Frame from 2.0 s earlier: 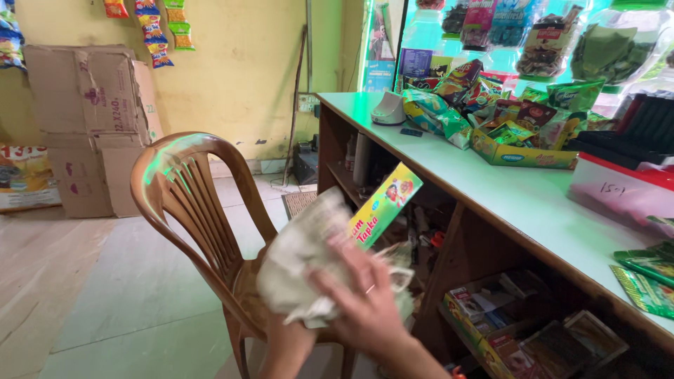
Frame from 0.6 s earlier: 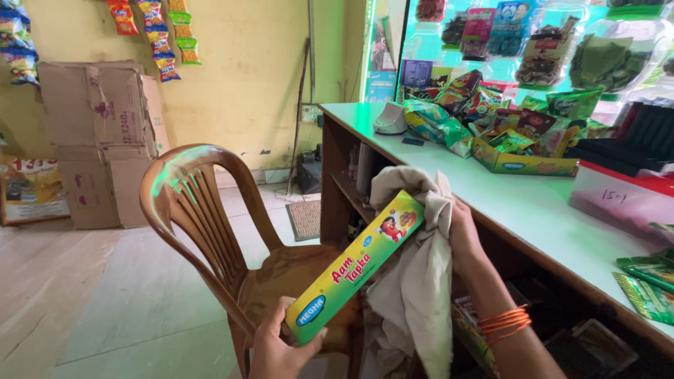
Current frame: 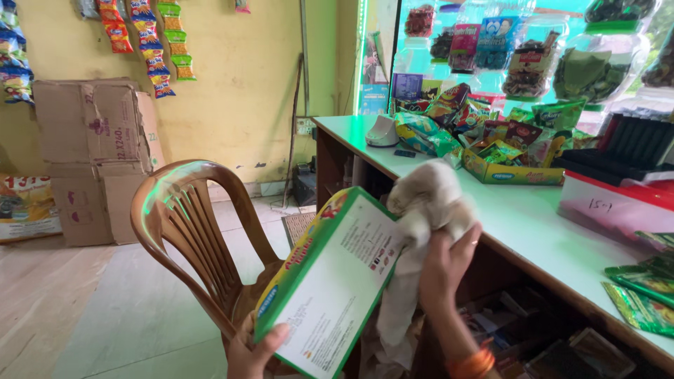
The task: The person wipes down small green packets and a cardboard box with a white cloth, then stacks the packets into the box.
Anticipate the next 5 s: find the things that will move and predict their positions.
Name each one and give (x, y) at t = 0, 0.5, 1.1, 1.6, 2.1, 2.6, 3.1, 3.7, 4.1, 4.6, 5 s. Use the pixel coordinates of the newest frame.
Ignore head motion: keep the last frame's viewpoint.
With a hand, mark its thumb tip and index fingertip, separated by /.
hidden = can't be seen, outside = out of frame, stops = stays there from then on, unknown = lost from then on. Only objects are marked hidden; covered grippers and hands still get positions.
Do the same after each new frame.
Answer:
green and yellow cardboard box: (329, 282) (329, 271) (331, 285) (304, 272) (311, 269) (336, 250) (290, 264) (315, 288) (308, 313) (310, 286) (313, 279)
white cloth: (423, 221) (402, 262) (424, 211) (406, 244) (359, 228) (296, 246) (330, 243) (366, 218) (320, 218) (367, 252) (303, 275)
left hand: (283, 325)/(282, 310) (271, 319)/(271, 300) (284, 307)/(281, 286) (291, 310)/(284, 287) (299, 311)/(290, 286) (292, 306)/(281, 281) (279, 305)/(266, 287) (288, 325)/(282, 301) (284, 337)/(277, 302) (287, 327)/(279, 309) (262, 316)/(269, 309)
right hand: (442, 232)/(458, 204) (414, 226)/(405, 215) (425, 221)/(446, 194) (414, 226)/(424, 209) (365, 263)/(374, 232) (308, 301)/(295, 263) (321, 285)/(329, 248) (351, 256)/(356, 232) (318, 248)/(321, 223) (354, 274)/(367, 263) (310, 327)/(314, 297)

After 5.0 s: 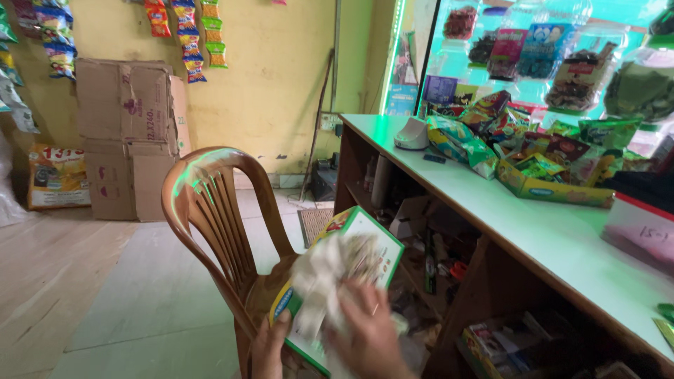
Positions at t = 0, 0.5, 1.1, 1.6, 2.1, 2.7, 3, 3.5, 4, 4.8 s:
green and yellow cardboard box: (337, 279) (361, 302) (363, 271) (352, 318) (375, 292) (340, 263) (330, 245) (514, 215) (520, 238) (334, 283)
white cloth: (332, 276) (427, 330) (362, 333) (391, 274) (374, 333) (361, 315) (430, 293) outside outside hidden
left hand: (284, 311)/(290, 305) (271, 310)/(284, 308) (314, 309)/(294, 284) (305, 312)/(311, 293) (321, 311)/(321, 288) (326, 298)/(299, 274) (306, 261)/(279, 249) (425, 198)/(439, 200) (432, 222)/(449, 227) (291, 292)/(296, 296)
right hand: (335, 329)/(342, 300) (450, 277)/(419, 269) outside/(336, 362) (391, 297)/(413, 261) (389, 350)/(373, 342) (376, 320)/(365, 287) (455, 290)/(447, 250) outside outside (309, 323)/(304, 312)

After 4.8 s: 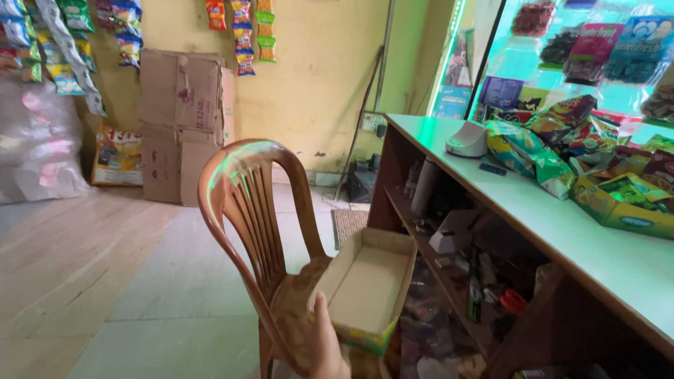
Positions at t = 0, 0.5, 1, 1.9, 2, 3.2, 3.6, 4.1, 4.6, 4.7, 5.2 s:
green and yellow cardboard box: (365, 290) (359, 297) (345, 317) (352, 323) (354, 322) outside stops
left hand: (318, 294)/(323, 298) (315, 308)/(324, 303) (313, 329)/(311, 334) (340, 351)/(310, 347) (340, 351)/(308, 347) outside outside outside outside unknown
right hand: (334, 328)/(330, 315) (340, 330)/(329, 313) (376, 335)/(377, 325) (364, 355)/(380, 332) (366, 354)/(383, 333) outside outside unknown

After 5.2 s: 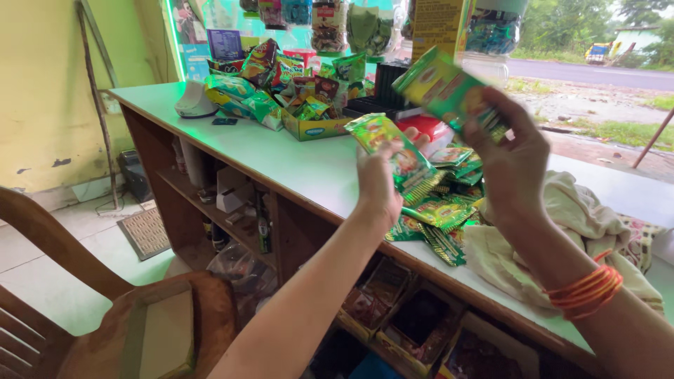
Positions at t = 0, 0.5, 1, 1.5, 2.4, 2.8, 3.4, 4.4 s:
stack of green packets: (390, 153) (365, 151) (351, 184) (365, 178) (352, 181) (349, 181) (359, 180) (360, 185)
small green packet: (440, 213) (440, 213) (411, 205) (423, 130) hidden hidden hidden hidden
small green packet: (405, 228) (405, 228) (405, 228) (405, 228) (390, 220) (388, 197) (357, 170) hidden
left hand: (402, 140)/(396, 126) (354, 112)/(346, 118) (322, 145)/(340, 152) (340, 137)/(370, 145) (325, 145)/(339, 155) (322, 146)/(341, 155) (335, 140)/(372, 157) (342, 143)/(361, 161)
right hand: (464, 128)/(481, 96) (415, 156)/(408, 145) (414, 226)/(426, 200) (453, 145)/(451, 127) (382, 244)/(409, 221) (399, 208)/(392, 201) (375, 201)/(374, 188) (413, 216)/(431, 208)

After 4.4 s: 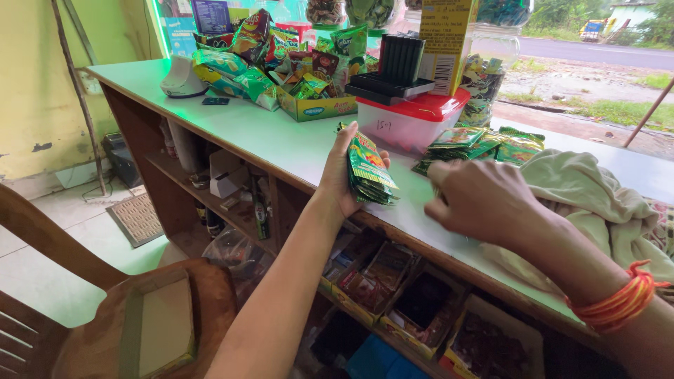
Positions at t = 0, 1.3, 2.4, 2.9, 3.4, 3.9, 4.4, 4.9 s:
green and yellow cardboard box: (160, 318) (160, 318) (160, 318) (160, 318) (153, 314) (139, 350) (137, 342) (117, 350)
stack of green packets: (369, 168) (371, 167) (166, 265) (162, 306) (194, 294) (194, 293) (164, 286) (157, 296)
left hand: (350, 121)/(370, 141) (353, 124)/(383, 138) (143, 245)/(141, 219) (129, 298)/(141, 286) (173, 343)/(170, 344) outside outside/(113, 359) (168, 323)/(157, 299)
right hand: (434, 202)/(453, 193) (400, 207)/(383, 191) (213, 235)/(205, 247) (179, 298)/(175, 305) (207, 292)/(207, 292) (197, 291)/(209, 279) (170, 291)/(179, 270) (167, 303)/(166, 282)

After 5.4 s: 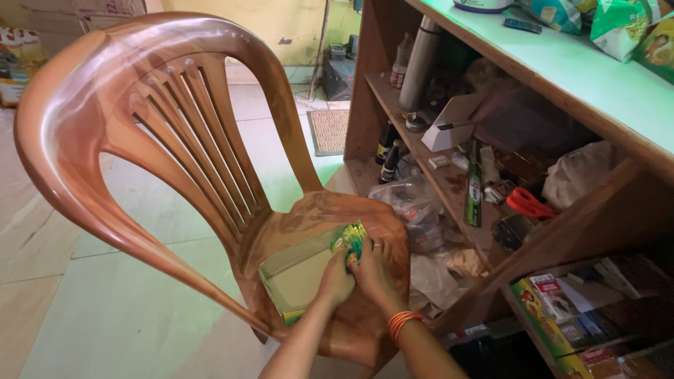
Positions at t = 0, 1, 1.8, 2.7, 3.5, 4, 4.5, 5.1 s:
stack of green packets: (351, 242) (350, 245) (395, 294) stops
left hand: (349, 270)/(348, 245) (353, 267)/(345, 243) (627, 201)/(631, 143) unknown
right hand: (350, 264)/(365, 236) (352, 262)/(367, 232) (623, 170)/(650, 144) unknown

